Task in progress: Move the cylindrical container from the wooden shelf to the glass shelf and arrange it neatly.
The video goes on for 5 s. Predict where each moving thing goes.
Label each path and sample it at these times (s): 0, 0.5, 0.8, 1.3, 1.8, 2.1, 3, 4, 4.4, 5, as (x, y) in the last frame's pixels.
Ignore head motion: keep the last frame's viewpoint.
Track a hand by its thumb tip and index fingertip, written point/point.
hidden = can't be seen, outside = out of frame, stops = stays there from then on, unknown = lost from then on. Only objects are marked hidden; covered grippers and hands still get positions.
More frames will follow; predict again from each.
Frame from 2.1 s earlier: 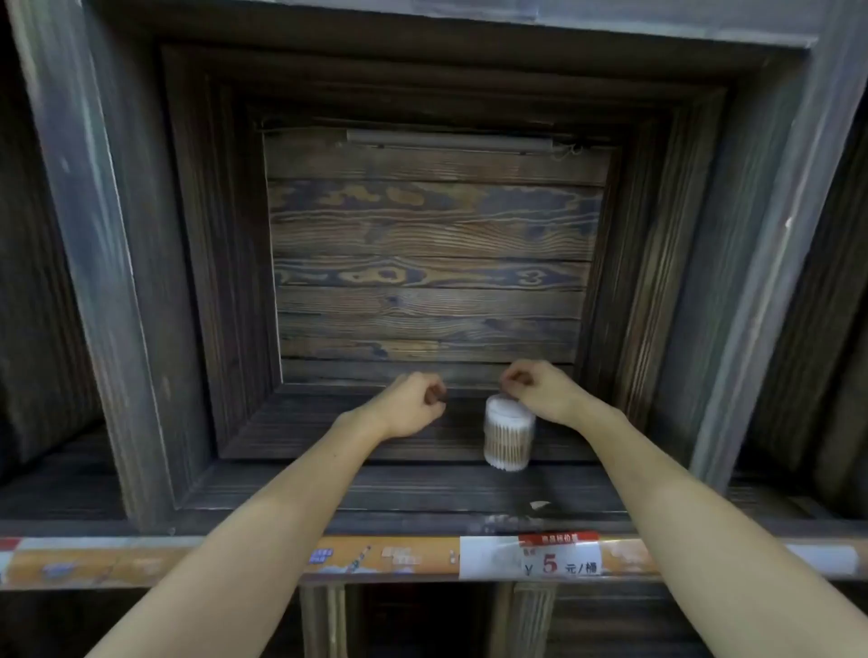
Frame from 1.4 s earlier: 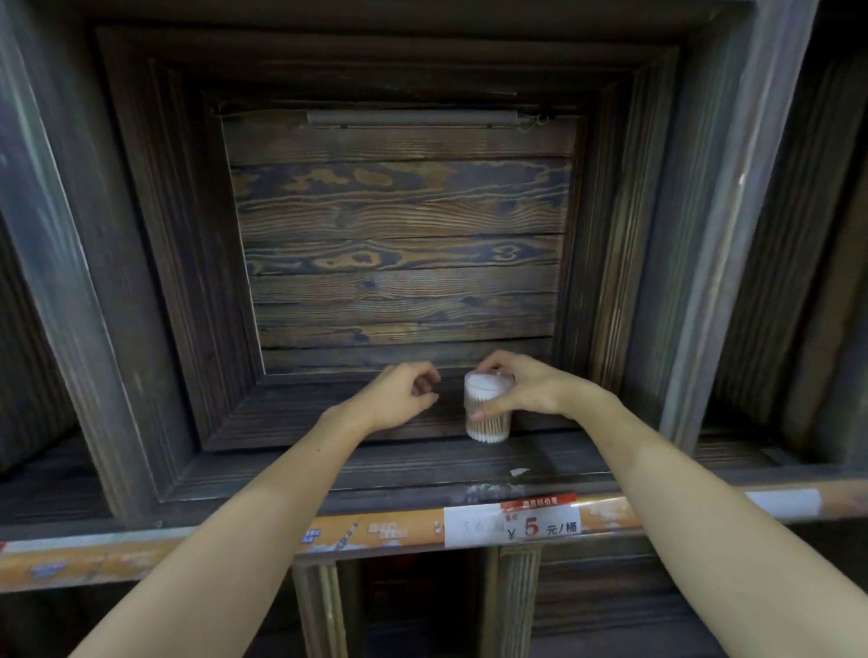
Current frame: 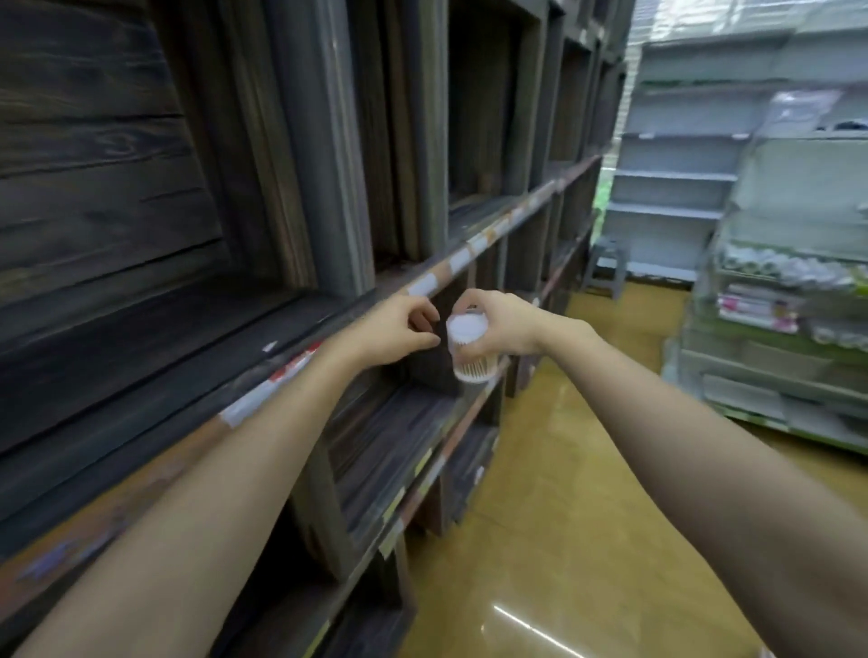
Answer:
clear round tub of cotton swabs: (471, 347) (580, 353) (622, 337) (656, 324) (679, 278) (704, 270) (788, 253) (787, 231) (820, 231) (854, 218)
left hand: (436, 344)/(436, 327) (583, 332)/(571, 346) (639, 320)/(620, 323) (642, 313)/(654, 298) (656, 275)/(665, 269) (682, 269)/(692, 261) (776, 260)/(797, 226) (780, 237)/(791, 216) (810, 236)/(824, 216) (847, 226)/(856, 200)
right hand: (454, 360)/(454, 317) (567, 359)/(576, 323) (612, 345)/(623, 311) (648, 324)/(660, 296) (665, 277)/(684, 256) (688, 265)/(710, 250) (782, 240)/(795, 240) (798, 235)/(811, 230) (828, 227)/(836, 226) (863, 216)/outside

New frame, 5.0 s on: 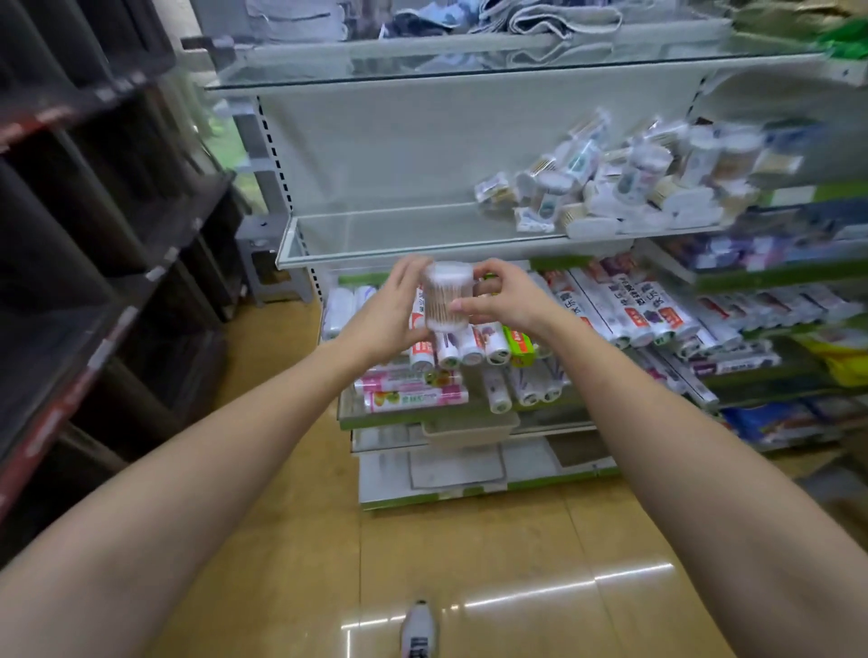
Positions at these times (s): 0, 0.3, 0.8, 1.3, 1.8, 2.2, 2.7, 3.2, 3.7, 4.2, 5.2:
clear round tub of cotton swabs: (448, 294) (450, 268) (438, 221) (440, 212) (431, 203) (411, 207) (362, 209) (325, 197) (319, 201) (317, 203) (308, 199)
left hand: (434, 333)/(430, 260) (429, 261)/(430, 253) (428, 197)/(420, 202) (428, 217)/(424, 204) (429, 206)/(418, 185) (408, 200)/(406, 182) (355, 206)/(352, 185) (317, 179)/(312, 173) (296, 181)/(300, 179) (293, 179)/(293, 176) (301, 187)/(293, 183)
right hand: (453, 312)/(468, 287) (456, 281)/(471, 255) (437, 233)/(451, 207) (444, 217)/(455, 197) (448, 204)/(450, 187) (434, 209)/(432, 189) (378, 211)/(380, 190) (318, 205)/(336, 188) (314, 204)/(322, 184) (311, 208)/(321, 189) (316, 185)/(313, 178)

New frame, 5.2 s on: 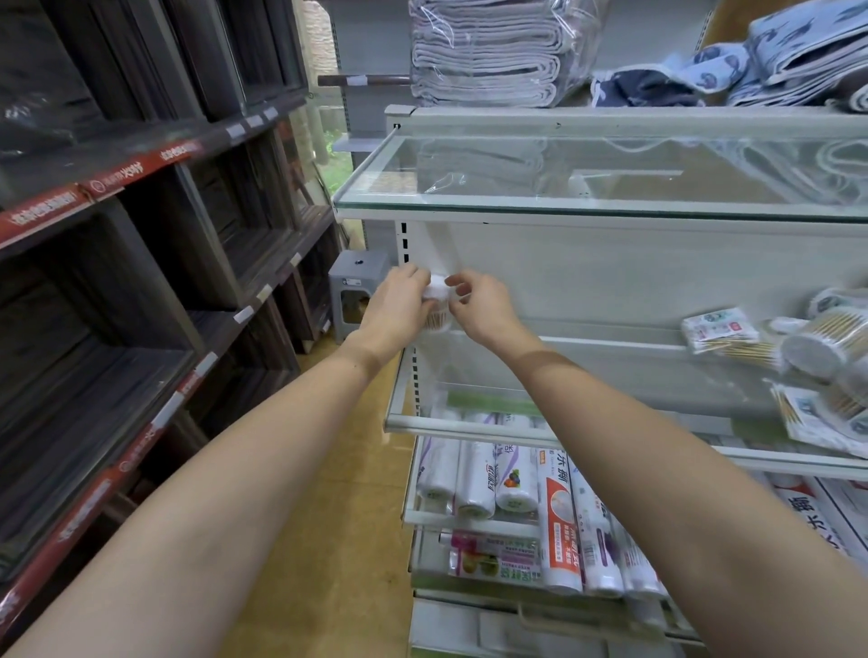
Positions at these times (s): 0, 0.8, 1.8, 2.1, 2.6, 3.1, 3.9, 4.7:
labelled round tub of cotton swabs: (849, 396) (849, 396) (855, 388) (836, 384) (729, 386) (623, 373) (578, 353) (574, 351)
left hand: (434, 299)/(425, 291) (493, 286)/(500, 279) outside/(861, 367) (851, 414)/(839, 365) (767, 446)/(741, 408) (647, 426)/(610, 380) (611, 400)/(586, 359) (597, 414)/(582, 318)
right hand: (455, 299)/(451, 284) (526, 304)/(522, 292) outside outside (776, 391)/(768, 367) (661, 376)/(651, 348) (601, 352)/(595, 324) (623, 340)/(604, 323)

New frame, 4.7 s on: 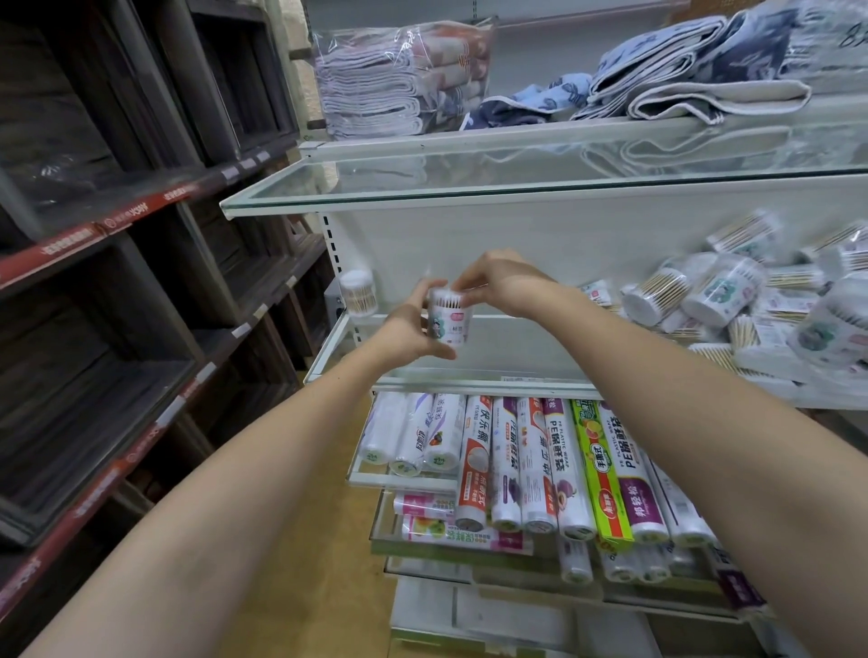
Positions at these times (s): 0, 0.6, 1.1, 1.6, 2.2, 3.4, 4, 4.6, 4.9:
labelled round tub of cotton swabs: (449, 316) (452, 320) (450, 317) (442, 309) (440, 309) (435, 309) (423, 307) (400, 314) (403, 314)
left hand: (454, 358)/(445, 287) (448, 356)/(441, 289) (444, 348)/(438, 284) (438, 340)/(425, 274) (435, 340)/(424, 275) (429, 340)/(421, 277) (413, 337)/(406, 280) (370, 313)/(381, 294) (367, 314)/(378, 302)
right hand: (464, 299)/(457, 289) (464, 300)/(458, 291) (458, 306)/(456, 287) (455, 338)/(454, 275) (455, 337)/(452, 276) (450, 337)/(450, 279) (436, 334)/(433, 280) (403, 337)/(397, 290) (416, 319)/(406, 289)

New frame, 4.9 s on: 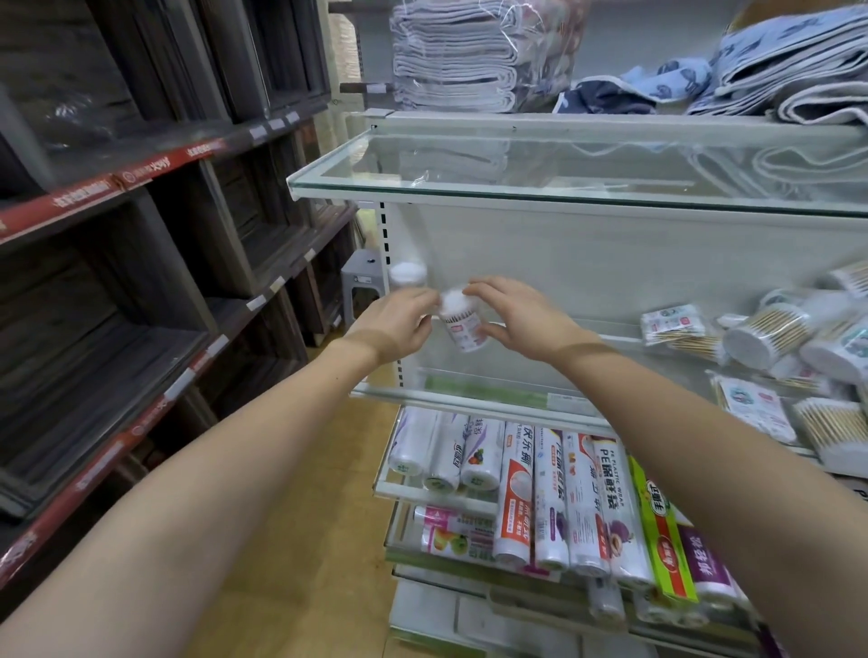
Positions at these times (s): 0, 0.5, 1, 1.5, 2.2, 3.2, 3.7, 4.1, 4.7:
labelled round tub of cotton swabs: (462, 322) (463, 331) (454, 303) (450, 292) stops
labelled round tub of cotton swabs: outside outside outside outside outside outside outside outside (701, 351)
left hand: (425, 318)/(436, 305) (461, 327)/(462, 316) (430, 311)/(447, 288) (429, 287)/(434, 285) (711, 337)/(728, 312) outside outside (859, 371)/(853, 355) (629, 357)/(597, 302)
right hand: (480, 330)/(470, 293) (480, 331)/(474, 306) (466, 308)/(466, 301) (465, 295)/(455, 276) (796, 348)/(791, 330) outside outside outside (636, 377)/(643, 287)

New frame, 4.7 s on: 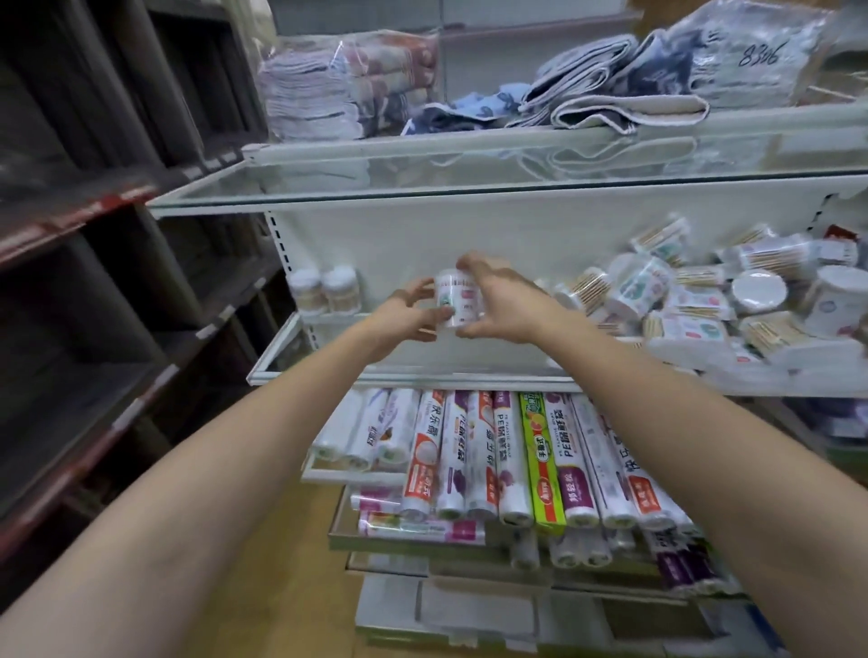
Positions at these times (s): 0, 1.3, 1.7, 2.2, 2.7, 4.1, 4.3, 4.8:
labelled round tub of cotton swabs: (457, 297) (416, 299) (423, 300) (419, 301) (419, 303) (397, 295) (397, 301) (376, 314)
left hand: (454, 318)/(437, 281) (415, 333)/(412, 268) (423, 336)/(418, 271) (417, 337)/(408, 269) (417, 342)/(410, 271) (406, 337)/(388, 275) (401, 338)/(390, 272) (369, 324)/(372, 303)
right hand: (458, 332)/(460, 263) (432, 336)/(432, 267) (440, 336)/(439, 272) (436, 332)/(436, 270) (431, 335)/(436, 276) (410, 329)/(414, 264) (409, 331)/(405, 270) (394, 332)/(377, 311)

